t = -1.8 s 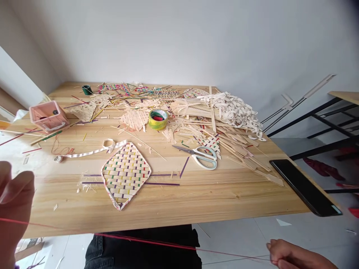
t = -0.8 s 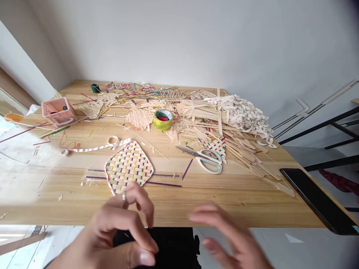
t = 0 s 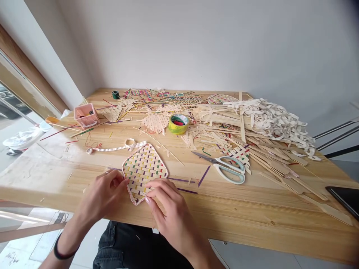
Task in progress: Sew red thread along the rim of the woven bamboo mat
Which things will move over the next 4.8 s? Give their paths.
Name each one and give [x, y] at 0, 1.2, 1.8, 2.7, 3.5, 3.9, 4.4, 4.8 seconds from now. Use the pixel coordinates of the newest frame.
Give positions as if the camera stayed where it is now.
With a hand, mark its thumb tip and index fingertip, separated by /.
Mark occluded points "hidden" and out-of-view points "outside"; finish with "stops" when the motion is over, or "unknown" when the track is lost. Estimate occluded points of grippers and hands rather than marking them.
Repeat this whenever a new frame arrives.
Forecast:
woven bamboo mat with white rim: [145, 171] [142, 174] [146, 173] [149, 182] [147, 188] [147, 188] [147, 191] [148, 192]
red sewing thread: hidden [154, 223] hidden hidden [174, 196] [173, 189] [172, 189] [171, 191]
sewing needle: hidden hidden hidden [168, 159] [166, 164] [165, 163] [164, 166] [166, 163]
left hand: [129, 178]/[123, 186] [129, 157]/[124, 164] [147, 148]/[142, 156] [162, 162]/[164, 171] [163, 167]/[168, 172] [163, 167]/[164, 176] stops
right hand: [151, 197]/[147, 204] [151, 198]/[148, 204] [163, 180]/[159, 186] [174, 157]/[172, 162] [169, 162]/[169, 165] [166, 160]/[167, 164] [165, 162]/[166, 166] [163, 163]/[163, 160]

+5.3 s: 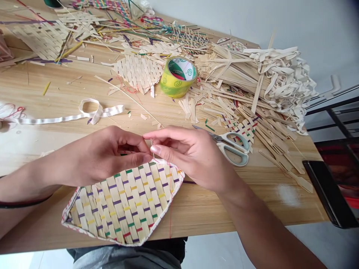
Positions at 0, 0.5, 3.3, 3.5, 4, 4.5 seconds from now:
right hand: [151, 150]/[140, 141] [153, 148]/[157, 140] [156, 156]/[156, 157] [157, 158]/[157, 159] [158, 160]/[161, 164] [154, 158]/[153, 158]

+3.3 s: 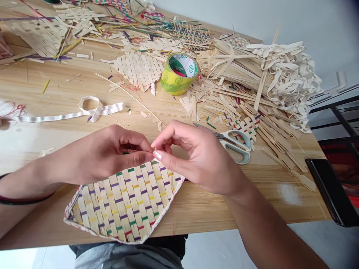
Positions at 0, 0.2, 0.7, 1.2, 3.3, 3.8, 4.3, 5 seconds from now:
woven bamboo mat with white rim: [125, 198] [125, 198] [125, 199] hidden hidden [91, 177] [122, 197] [137, 194]
red sewing thread: [173, 209] [172, 209] [172, 210] [174, 210] [108, 157] [122, 167] [141, 177] [153, 195]
sewing needle: hidden hidden hidden hidden [145, 139] hidden hidden [159, 144]
right hand: [156, 153]/[156, 154] [157, 155]/[158, 156] [158, 158]/[161, 161] [154, 155]/[154, 156] [152, 140]/[145, 139] [157, 145]/[160, 149] [157, 148]/[159, 148] [158, 145]/[162, 152]

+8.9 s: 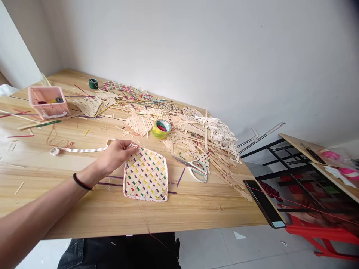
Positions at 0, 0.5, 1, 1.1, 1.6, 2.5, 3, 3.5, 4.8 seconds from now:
woven bamboo mat with white rim: [146, 175] [146, 176] [152, 186] [152, 187] [150, 180] [149, 182] stops
red sewing thread: hidden hidden [194, 192] [193, 188] [161, 181] [164, 175] [163, 178] [161, 176] [161, 176]
left hand: [144, 148]/[138, 157] [146, 150]/[140, 157] [152, 158]/[149, 165] [152, 159]/[150, 166] [153, 159]/[150, 168] [153, 160]/[153, 168] [154, 161]/[154, 169] [153, 162]/[153, 170] [153, 160]/[150, 169]

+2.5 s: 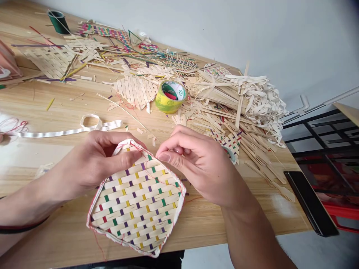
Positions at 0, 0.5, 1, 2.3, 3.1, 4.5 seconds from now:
woven bamboo mat with white rim: [136, 200] [135, 202] [134, 202] [134, 202] [134, 204] [128, 206]
red sewing thread: [165, 184] [165, 189] [161, 188] [160, 185] [160, 187] [154, 189]
sewing needle: [155, 158] [153, 161] [150, 160] [149, 155] [150, 157] [146, 158]
left hand: [147, 154]/[147, 168] [148, 156]/[148, 171] [147, 158]/[146, 172] [147, 156]/[142, 168] [148, 158]/[142, 171] [150, 163]/[140, 173]
right hand: [156, 153]/[158, 160] [152, 157]/[157, 164] [143, 162]/[156, 169] [149, 154]/[158, 168] [148, 156]/[158, 164] [155, 160]/[150, 163]

